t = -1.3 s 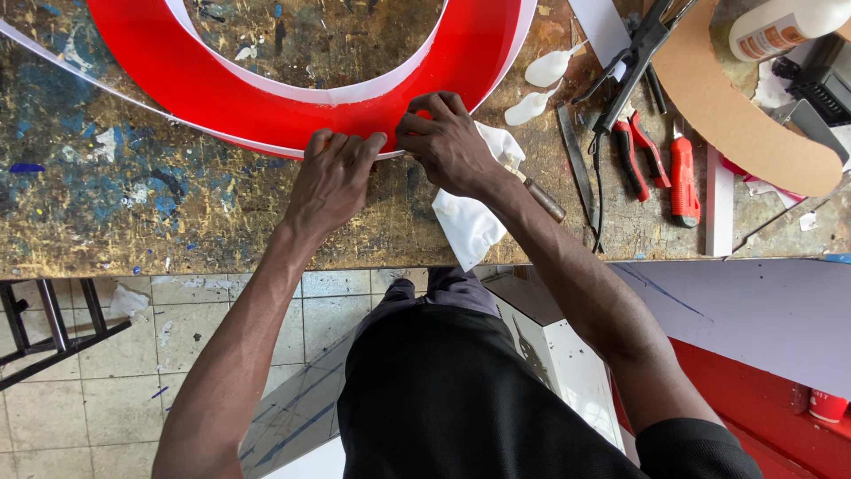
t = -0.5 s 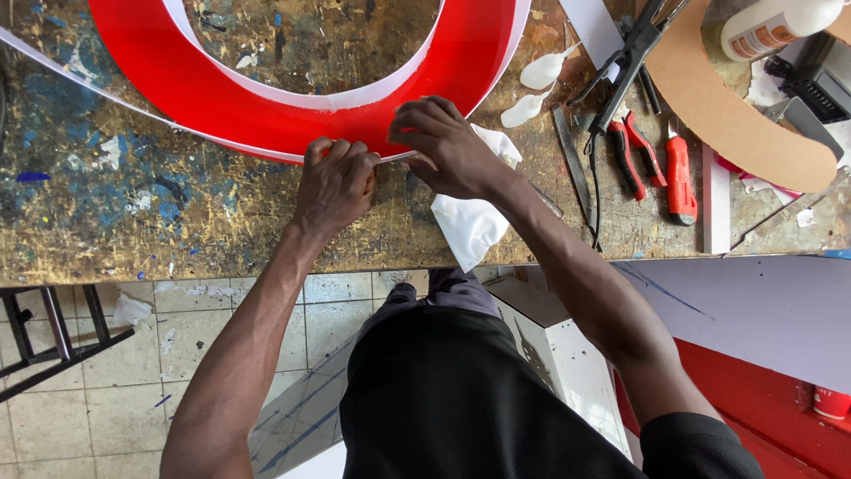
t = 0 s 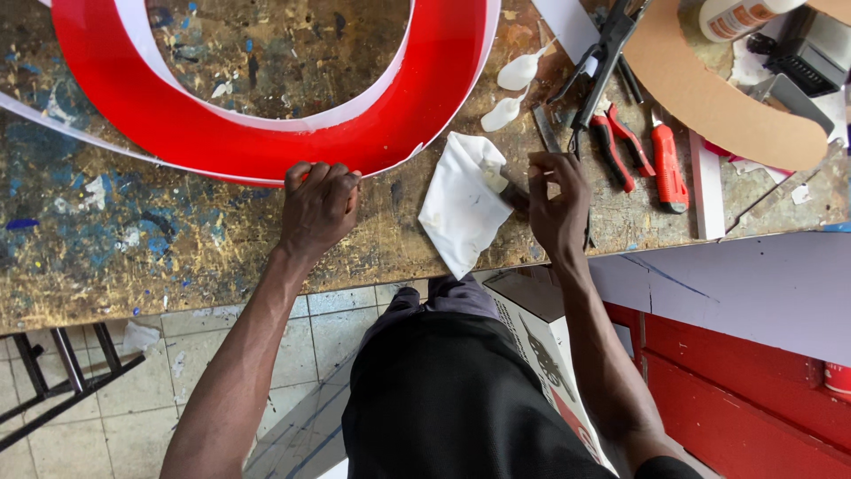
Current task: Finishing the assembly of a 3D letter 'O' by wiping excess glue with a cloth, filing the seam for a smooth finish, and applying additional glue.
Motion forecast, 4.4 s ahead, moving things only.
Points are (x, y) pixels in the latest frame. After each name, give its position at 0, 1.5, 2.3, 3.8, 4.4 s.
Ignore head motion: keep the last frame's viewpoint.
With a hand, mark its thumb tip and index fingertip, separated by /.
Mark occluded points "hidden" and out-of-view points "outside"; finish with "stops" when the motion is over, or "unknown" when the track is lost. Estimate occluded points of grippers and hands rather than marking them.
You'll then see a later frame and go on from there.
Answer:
small brown glue bottle with nozzle: (512, 194) (470, 175) (404, 197) (406, 174) (399, 156)
right hand: (533, 165)/(527, 157) (448, 172)/(456, 160) (431, 128)/(397, 175) (387, 135)/(407, 185) (374, 126)/(407, 168)

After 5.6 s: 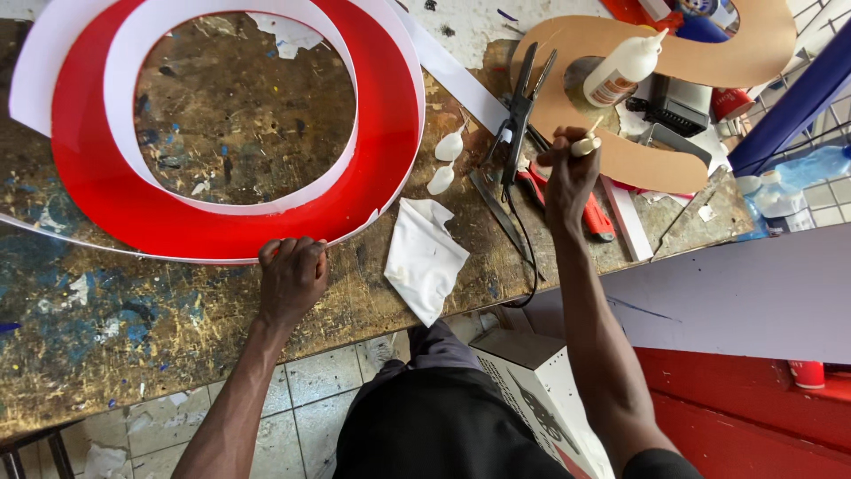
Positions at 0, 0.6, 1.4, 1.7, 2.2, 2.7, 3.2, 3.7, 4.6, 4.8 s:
small brown glue bottle with nozzle: (576, 152) (548, 142) stops
right hand: (556, 135)/(560, 130) (528, 140)/(552, 126) (333, 236)/(332, 237) (324, 242)/(333, 240) (325, 244)/(333, 239) (325, 242)/(329, 237) (327, 242)/(333, 236) (333, 236)/(334, 235) (389, 237)/(383, 232) (392, 241)/(391, 240)

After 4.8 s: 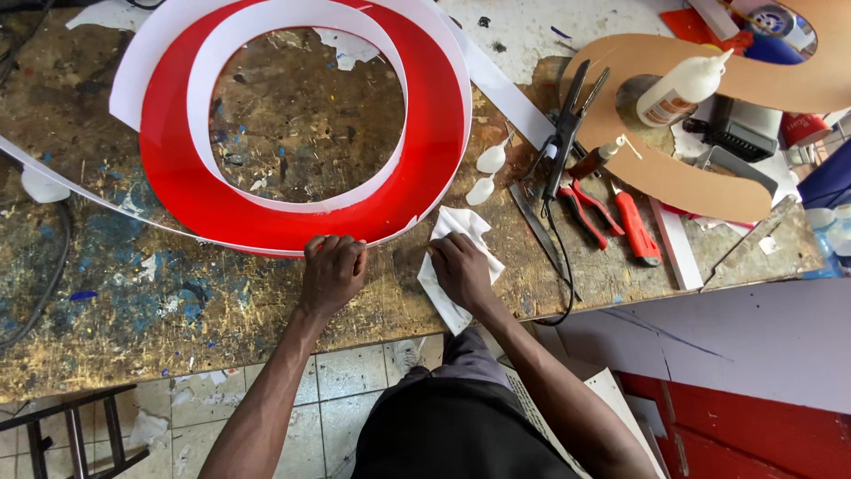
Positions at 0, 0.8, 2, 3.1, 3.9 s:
black corded hair straightener: (565, 129) (565, 129) (565, 129) (565, 129) (581, 123)
white cloth: (459, 267) (460, 267) (457, 270) (468, 253) (450, 273)
right hand: (430, 247)/(429, 247) (434, 245)/(434, 243) (433, 245)/(433, 243) (500, 237)/(492, 239) (583, 154)/(585, 114)

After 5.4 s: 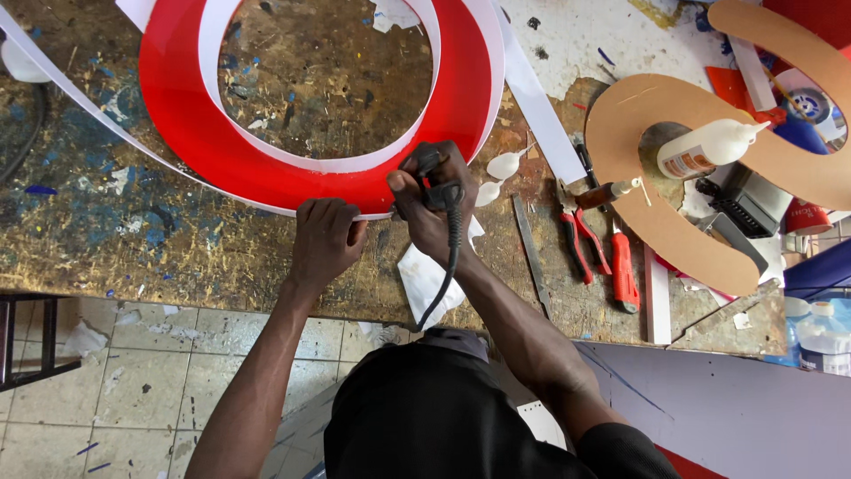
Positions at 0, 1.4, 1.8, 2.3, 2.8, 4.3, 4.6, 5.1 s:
right hand: (393, 170)/(409, 167) (382, 164)/(398, 163) (391, 160)/(397, 139) (391, 157)/(401, 133) (389, 156)/(391, 145) (385, 164)/(399, 172) (384, 164)/(400, 173) (387, 156)/(390, 146)

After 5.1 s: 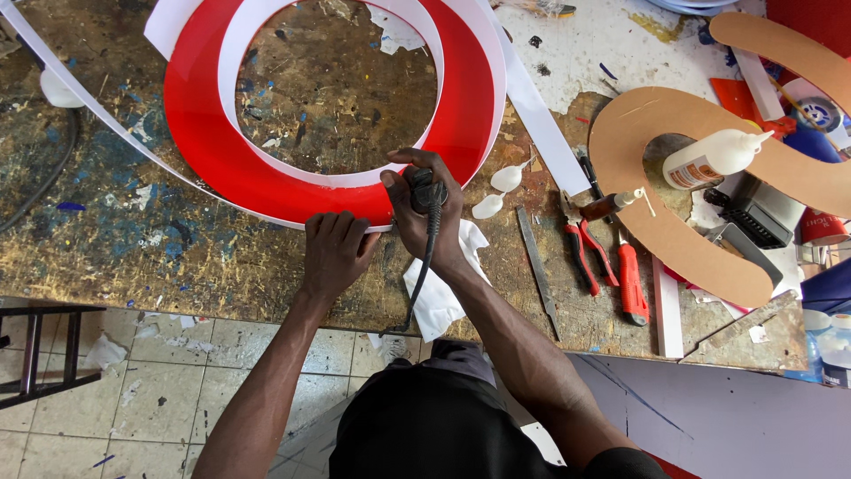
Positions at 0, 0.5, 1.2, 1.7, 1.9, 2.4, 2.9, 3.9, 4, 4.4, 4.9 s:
right hand: (389, 172)/(392, 163) (379, 177)/(394, 180) (388, 181)/(390, 169) (387, 179)/(388, 166) (390, 177)/(388, 166) (386, 179)/(389, 165) (386, 186)/(395, 183) (379, 182)/(391, 184) (379, 182)/(396, 187) (384, 176)/(392, 155) (384, 175)/(388, 162)

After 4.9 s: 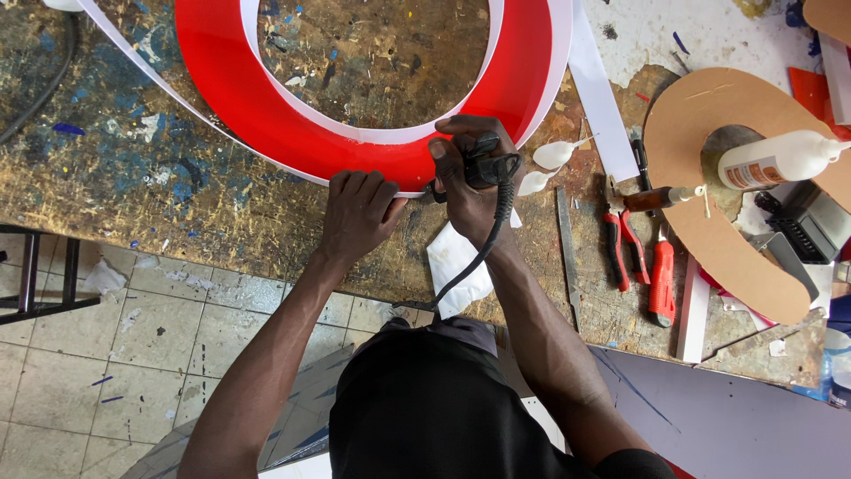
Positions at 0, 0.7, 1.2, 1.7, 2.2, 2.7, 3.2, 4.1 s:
black corded hair straightener: (479, 164) (481, 165) (480, 165) (480, 165) (480, 168) (478, 165) (480, 173) (506, 165)
right hand: (436, 139)/(441, 124) (438, 140)/(444, 119) (439, 139)/(443, 127) (441, 140)/(445, 129) (432, 141)/(440, 138) (432, 146)/(437, 129) (436, 154)/(444, 124) (471, 135)/(484, 129)

